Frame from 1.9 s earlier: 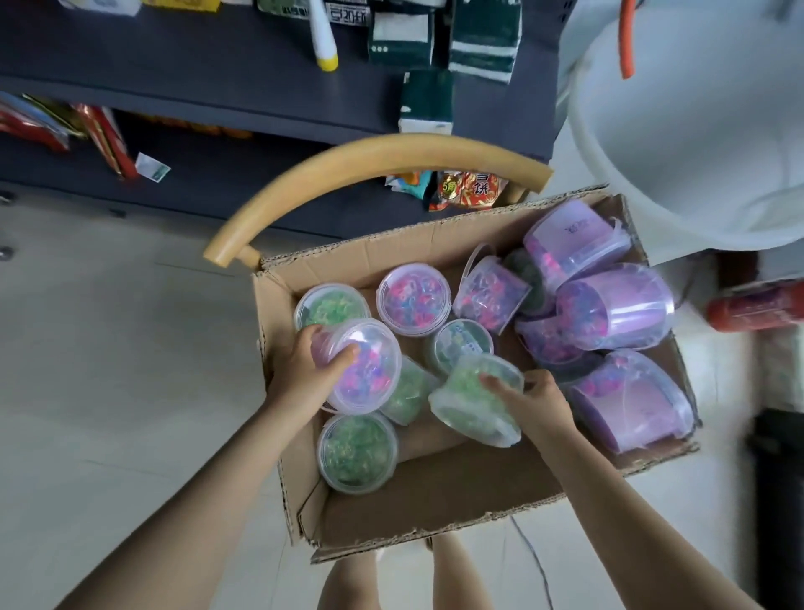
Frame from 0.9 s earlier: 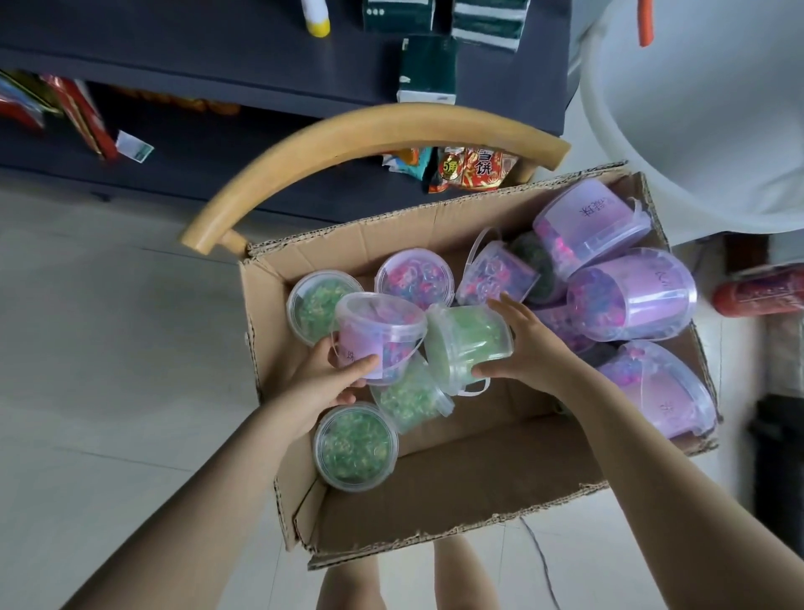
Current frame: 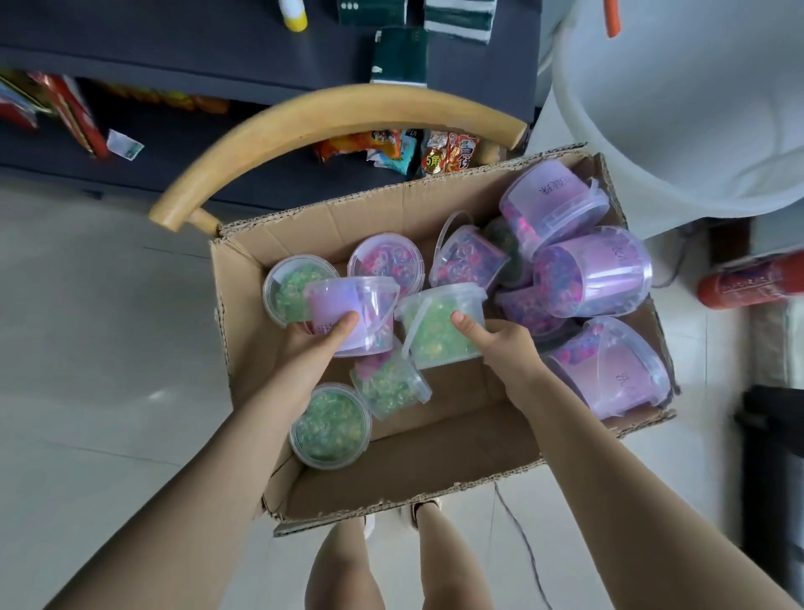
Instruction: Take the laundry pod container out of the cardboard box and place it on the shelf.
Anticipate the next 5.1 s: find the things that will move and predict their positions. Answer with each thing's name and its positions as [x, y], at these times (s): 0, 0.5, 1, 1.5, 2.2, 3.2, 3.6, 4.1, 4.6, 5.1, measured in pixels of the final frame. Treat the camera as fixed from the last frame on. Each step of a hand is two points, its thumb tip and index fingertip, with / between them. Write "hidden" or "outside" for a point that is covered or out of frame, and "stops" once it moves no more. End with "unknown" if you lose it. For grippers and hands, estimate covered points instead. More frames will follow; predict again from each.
pink and purple laundry pod tub: [353, 316] [8, 155] hidden hidden hidden hidden hidden hidden hidden hidden
green laundry pod tub: [442, 326] [388, 144] hidden hidden hidden hidden hidden hidden hidden hidden
left hand: [362, 315]/[344, 315] [64, 137]/[112, 179] unknown
right hand: [450, 314]/[454, 334] [398, 88]/[411, 185] unknown

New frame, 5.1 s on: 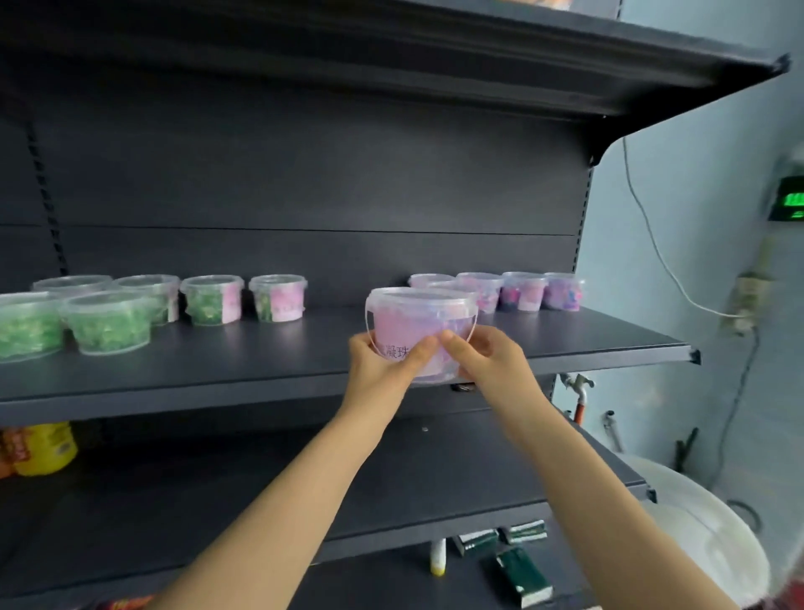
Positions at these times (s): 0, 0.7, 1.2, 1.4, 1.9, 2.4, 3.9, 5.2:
pink and purple laundry pod tub: [422, 332] [526, 304] [504, 303] stops
left hand: [433, 339]/[390, 333] [534, 302]/[506, 307] [509, 307]/[479, 316] [507, 308]/[481, 318] [518, 341]/[501, 338] [560, 374]/[532, 358] outside outside
right hand: [442, 330]/[446, 339] [541, 302]/[537, 316] [519, 306]/[522, 309] [518, 308]/[520, 310] [550, 347]/[551, 329] [645, 405]/[639, 367] outside outside

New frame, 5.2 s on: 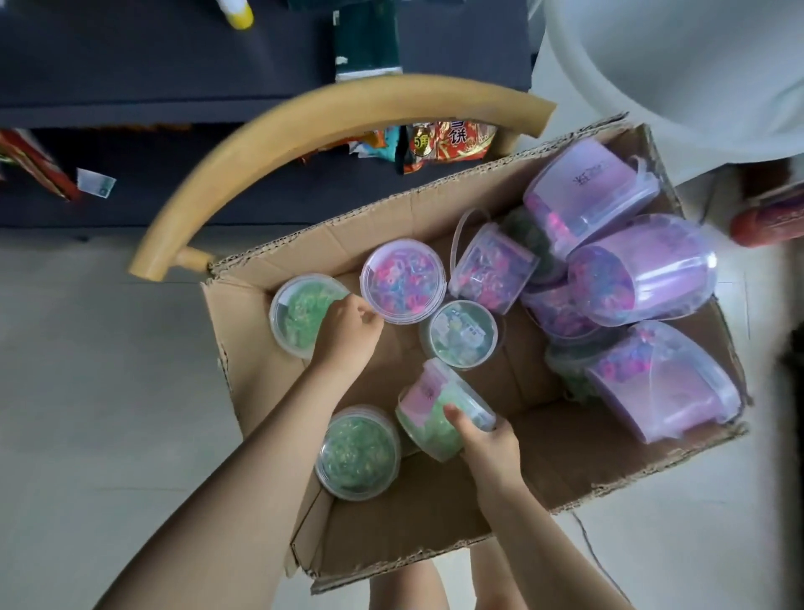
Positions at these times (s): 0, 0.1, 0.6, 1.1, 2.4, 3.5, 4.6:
green laundry pod tub: [442, 410] [454, 417] [494, 351] [506, 332] [535, 357] hidden hidden
pink and purple laundry pod tub: [403, 280] [403, 280] [413, 283] [430, 290] [375, 321] hidden hidden
left hand: [372, 312]/[366, 308] [382, 305]/[362, 302] [417, 306]/[390, 270] [424, 331]/[427, 241] [370, 289]/[351, 284] unknown
right hand: [436, 404]/[461, 412] [447, 412]/[478, 409] [506, 354]/[519, 342] [520, 329]/[535, 319] [610, 358]/[548, 305] unknown

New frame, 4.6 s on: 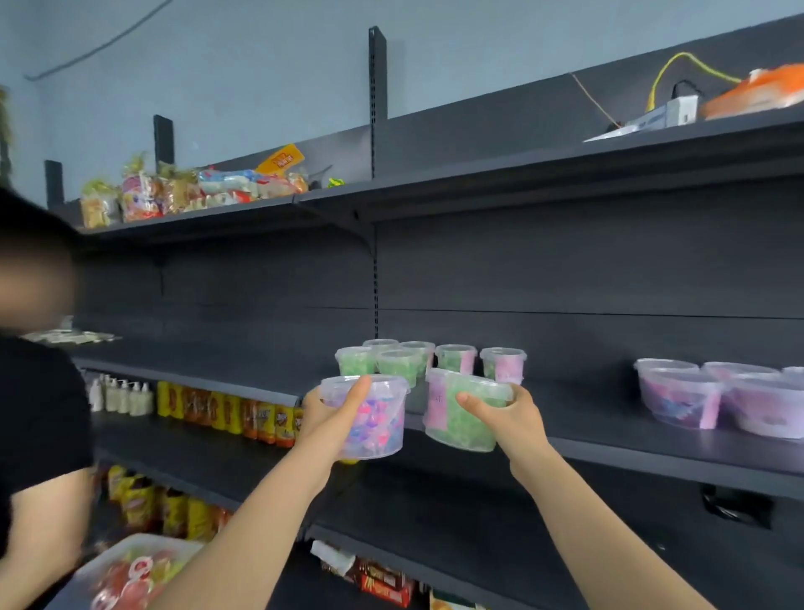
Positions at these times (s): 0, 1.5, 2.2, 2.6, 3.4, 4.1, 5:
green laundry pod tub: [466, 410] [439, 370] stops
pink and purple laundry pod tub: [366, 416] [412, 387] [734, 457] outside outside outside outside
left hand: [364, 374]/[346, 384] [408, 363]/[402, 363] [735, 402]/[676, 403] outside outside outside unknown
right hand: [457, 396]/[486, 384] [450, 398]/[460, 394] [765, 472]/[762, 468] outside outside outside unknown

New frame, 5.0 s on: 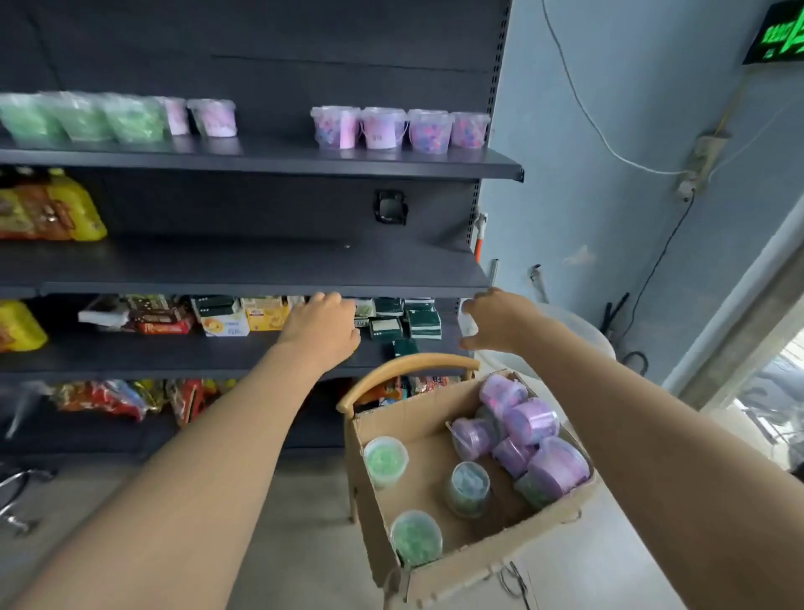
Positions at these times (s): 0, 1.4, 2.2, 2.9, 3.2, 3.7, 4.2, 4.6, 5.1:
green laundry pod tub: [416, 538] [420, 544] [430, 523] [440, 473] [441, 467] [436, 471] [441, 439] [465, 379] [203, 190]
green laundry pod tub: [469, 488] [465, 483] [470, 480] [481, 475] [480, 470] [479, 472] [490, 421] [515, 350] [342, 185]
left hand: [356, 320]/[344, 311] [424, 525]/[392, 512] [421, 500]/[408, 510] [444, 479]/[418, 470] [443, 467]/[421, 468] [443, 463]/[425, 473] [449, 427]/[417, 446] [464, 373]/[416, 381] [216, 190]/[187, 219]
right hand: [454, 338]/[465, 312] [461, 494]/[471, 458] [468, 478]/[487, 480] [477, 470]/[480, 482] [480, 457]/[475, 477] [477, 465]/[474, 480] [492, 425]/[483, 429] [518, 374]/[509, 357] [334, 225]/[364, 178]

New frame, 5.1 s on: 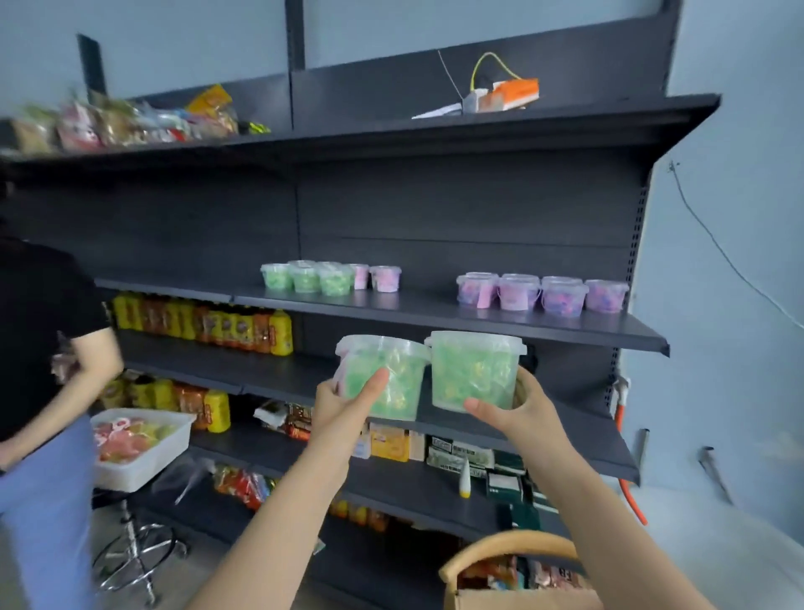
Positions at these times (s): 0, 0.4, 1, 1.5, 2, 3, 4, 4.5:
green laundry pod tub: [382, 376] [279, 303] [306, 275] [307, 249] [310, 239] [364, 241] [374, 252] [374, 252]
green laundry pod tub: [474, 371] [367, 309] [360, 271] [365, 277] [366, 284] stops
left hand: [386, 368]/[360, 377] [289, 298]/[286, 308] [312, 271]/[298, 273] [313, 247]/[305, 248] [316, 236]/[322, 244] [370, 239]/[372, 242] [364, 260]/[361, 259] [342, 244]/[344, 240]
right hand: [464, 401]/[492, 363] [351, 327]/[377, 309] [349, 278]/[369, 269] [355, 284]/[373, 277] [353, 295]/[374, 285] [369, 240]/[389, 241] [385, 265]/[400, 256] [390, 273]/[404, 262]

